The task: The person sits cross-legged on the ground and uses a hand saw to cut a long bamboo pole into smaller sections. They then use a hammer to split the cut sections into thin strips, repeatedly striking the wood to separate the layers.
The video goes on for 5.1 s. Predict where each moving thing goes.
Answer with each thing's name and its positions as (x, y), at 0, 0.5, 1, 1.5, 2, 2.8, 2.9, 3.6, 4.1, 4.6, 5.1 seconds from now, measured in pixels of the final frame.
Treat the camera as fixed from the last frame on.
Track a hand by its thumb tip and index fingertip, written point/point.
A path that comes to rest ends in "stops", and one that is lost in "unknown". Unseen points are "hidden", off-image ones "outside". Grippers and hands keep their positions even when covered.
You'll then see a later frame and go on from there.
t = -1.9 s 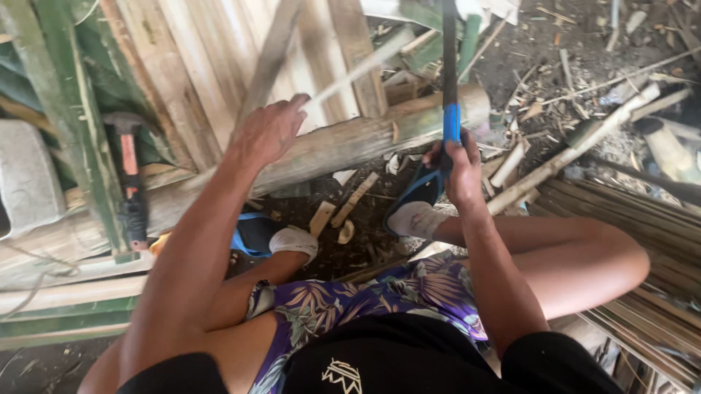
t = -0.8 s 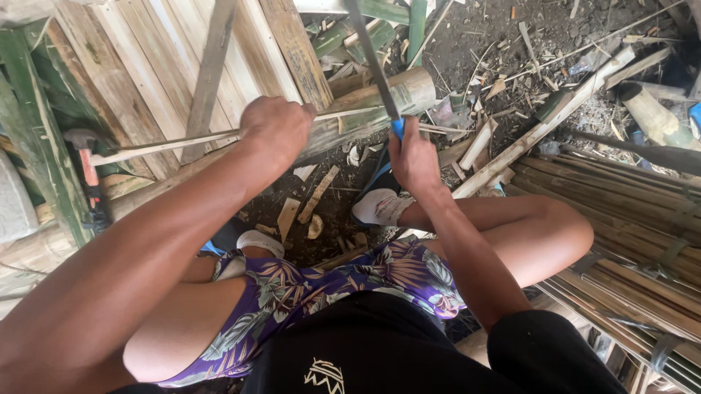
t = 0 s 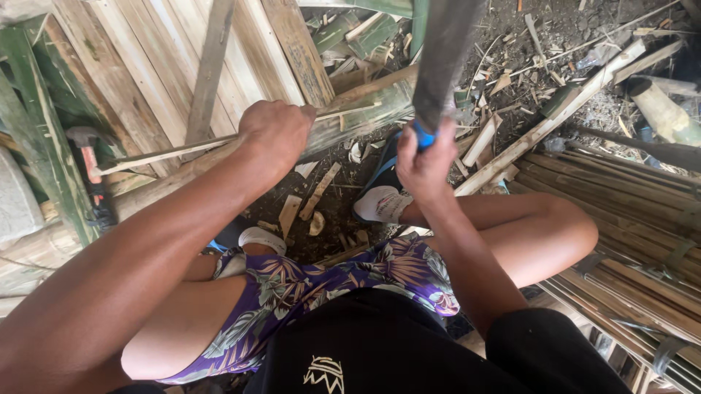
machete with blue handle: (440, 66) (406, 59) (371, 81) (379, 83) (382, 90) (271, 116) (281, 129) (276, 133) (283, 132) (279, 132) (275, 137)
green bamboo strip: (243, 137) (239, 140) (214, 112) (239, 65) (237, 86) (223, 86) (223, 86) (226, 82) (232, 82) (229, 86) (230, 88)
left hand: (289, 132)/(294, 115) (279, 136)/(291, 108) (229, 122)/(221, 86) (250, 102)/(223, 68) (253, 121)/(221, 96) (231, 179)/(209, 164) (231, 178)/(212, 165) (235, 178)/(217, 162) stops
right hand: (411, 129)/(424, 120) (404, 120)/(417, 111) (387, 143)/(403, 135) (390, 144)/(403, 140) (392, 142)/(406, 129) (312, 127)/(312, 118) (318, 131)/(321, 122) (309, 120)/(319, 112) (314, 121)/(323, 111) (314, 119)/(324, 111) (309, 120)/(317, 112)

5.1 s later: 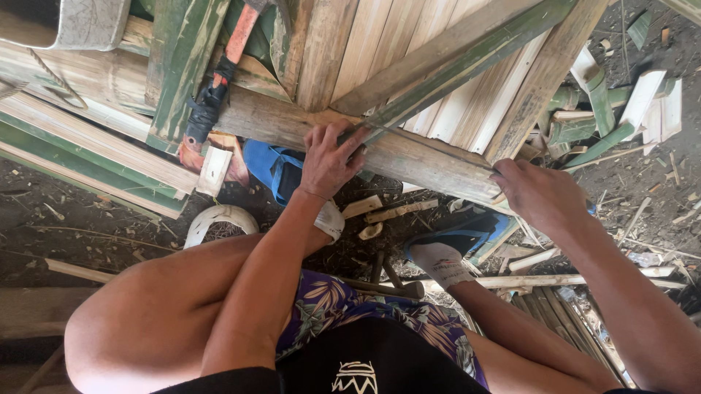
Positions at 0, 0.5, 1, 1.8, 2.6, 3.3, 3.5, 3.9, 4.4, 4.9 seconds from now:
machete with blue handle: (438, 150) (434, 147) (447, 148) (616, 246) (657, 280) (654, 259) (556, 193) (565, 193) (557, 204) (573, 231)
green bamboo strip: (458, 71) (455, 74) (454, 76) (478, 145) (487, 222) (539, 252) (457, 243) (458, 229) (455, 176) (460, 191)
left hand: (361, 153)/(368, 128) (359, 153)/(365, 129) (356, 155)/(365, 128) (467, 191)/(500, 172) (488, 234)/(480, 213) (519, 271)/(524, 237) (477, 245)/(463, 229) (473, 234)/(460, 223) (487, 189)/(504, 177) (490, 202)/(531, 186)
right hand: (496, 180)/(505, 175) (483, 174)/(498, 170) (504, 173)/(512, 176) (570, 316)/(599, 310) (580, 304)/(592, 295) (593, 286)/(612, 285) (521, 238)/(538, 239) (520, 244)/(535, 243) (512, 246)/(519, 250) (545, 257)/(563, 258)

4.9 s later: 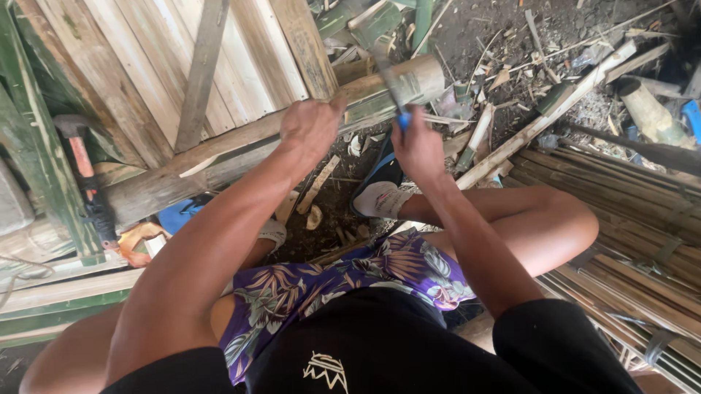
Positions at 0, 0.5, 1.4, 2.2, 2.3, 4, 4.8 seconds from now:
machete with blue handle: (390, 85) (473, 60) (377, 88) (386, 79) (388, 78) (340, 59) (340, 59)
claw hammer with orange handle: (87, 175) (87, 175) (87, 175) (87, 175) (87, 175) (87, 175) (171, 113)
green bamboo strip: (287, 134) (290, 135) (298, 134) (235, 65) (239, 67) (251, 47) (251, 47)
left hand: (313, 122)/(330, 87) (319, 124)/(336, 90) (323, 122)/(343, 93) (243, 105)/(245, 102) (243, 106)/(246, 101) unknown
right hand: (396, 119)/(410, 108) (435, 122)/(451, 108) (401, 134)/(417, 119) (394, 138)/(409, 136) (394, 139)/(409, 136) (199, 172)/(187, 150) (197, 153)/(198, 118)

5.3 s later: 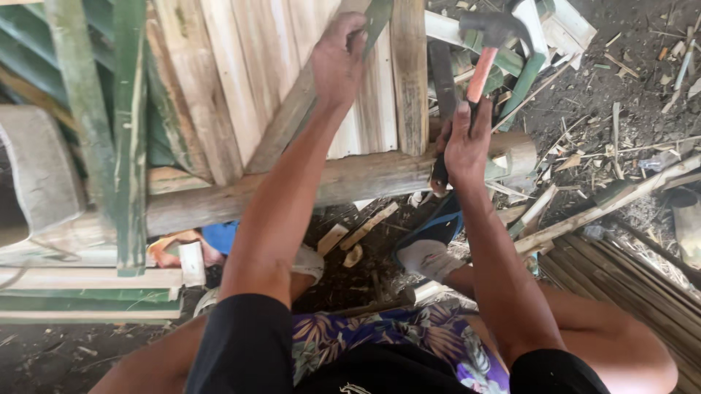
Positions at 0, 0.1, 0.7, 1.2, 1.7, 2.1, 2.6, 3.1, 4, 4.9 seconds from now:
claw hammer with orange handle: (473, 96) (483, 87) (448, 75) (425, 64) (444, 70) (466, 80) (417, 83) (382, 150) (371, 158) (324, 187)
green bamboo strip: (345, 63) (342, 78) (334, 89) (334, 90) (333, 92) (332, 94) (326, 88) stops
left hand: (360, 33)/(359, 21) (378, 16)/(377, 6) (391, 17)/(383, 2) (382, 24)/(379, 12) (368, 38)/(365, 15) (368, 37)/(364, 16) (299, 49)/(307, 41) (10, 132)/(13, 129) (0, 168)/outside (293, 153)/(287, 153)
right hand: (461, 105)/(461, 104) (469, 104)/(474, 92) (440, 93)/(460, 59) (427, 90)/(437, 49) (429, 87)/(446, 50) (451, 101)/(482, 71) (410, 100)/(429, 65) (380, 168)/(391, 132) (362, 167)/(377, 140) (339, 207)/(329, 169)

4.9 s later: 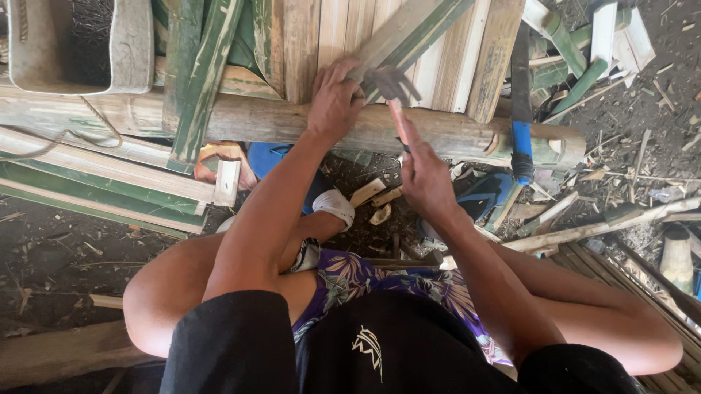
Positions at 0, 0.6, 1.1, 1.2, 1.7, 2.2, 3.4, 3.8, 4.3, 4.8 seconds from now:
machete with blue handle: (521, 107) (521, 107) (521, 107) (521, 107) (521, 107) (521, 107) (521, 107) (521, 107) (530, 117) (596, 142)
claw hammer with orange handle: (402, 129) (407, 117) (424, 120) (433, 122) (405, 127) (382, 124) (270, 113) (313, 109) stops
green bamboo strip with pale streaks: (208, 71) (208, 71) (208, 71) (208, 71) (208, 71) (208, 71) outside (308, 9) (438, 67) (392, 111)
left hand: (361, 102)/(356, 100) (359, 102)/(354, 103) (386, 86)/(382, 9) (387, 89)/(389, 4) (382, 84)/(387, 4) (382, 85)/(388, 3) (200, 34)/outside (290, 56)/outside (411, 115)/(416, 70) (441, 125)/(451, 114)
right hand: (405, 155)/(409, 114) (410, 146)/(420, 109) (428, 154)/(440, 110) (438, 164)/(448, 126) (409, 157)/(414, 129) (394, 159)/(392, 128) (291, 147)/(291, 106) (340, 147)/(341, 120) (516, 169)/(546, 145) (553, 188)/(551, 192)

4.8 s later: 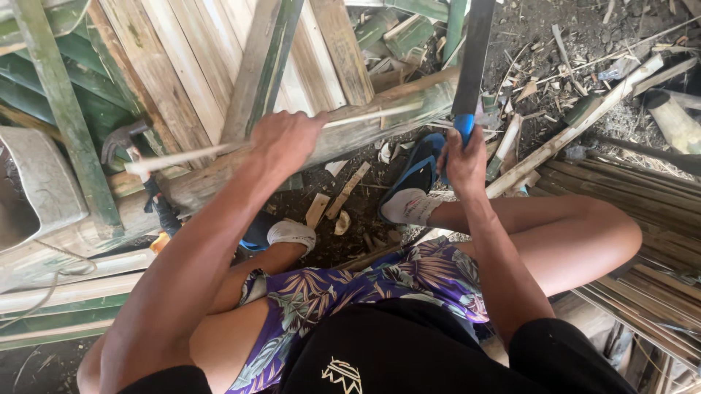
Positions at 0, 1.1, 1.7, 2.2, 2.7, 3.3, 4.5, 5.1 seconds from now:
machete with blue handle: (472, 71) (466, 77) (474, 74) (409, 87) (408, 94) (409, 86) (417, 73) (349, 116)
green bamboo strip with pale streaks: (274, 136) (294, 128) (285, 131) (290, 139) (298, 140) (284, 139) (281, 112) (278, 105)
left hand: (307, 128)/(317, 115) (333, 136)/(341, 111) (338, 130)/(341, 115) (335, 138)/(336, 115) (334, 138)/(339, 115) (309, 133)/(313, 111) (306, 128)/(280, 101) (283, 163)/(272, 147)
right hand: (451, 131)/(456, 135) (463, 144)/(477, 128) (464, 139)/(480, 126) (426, 146)/(441, 134) (423, 148)/(438, 139) (421, 149)/(435, 143) (415, 146)/(427, 134) (383, 129)/(391, 122)

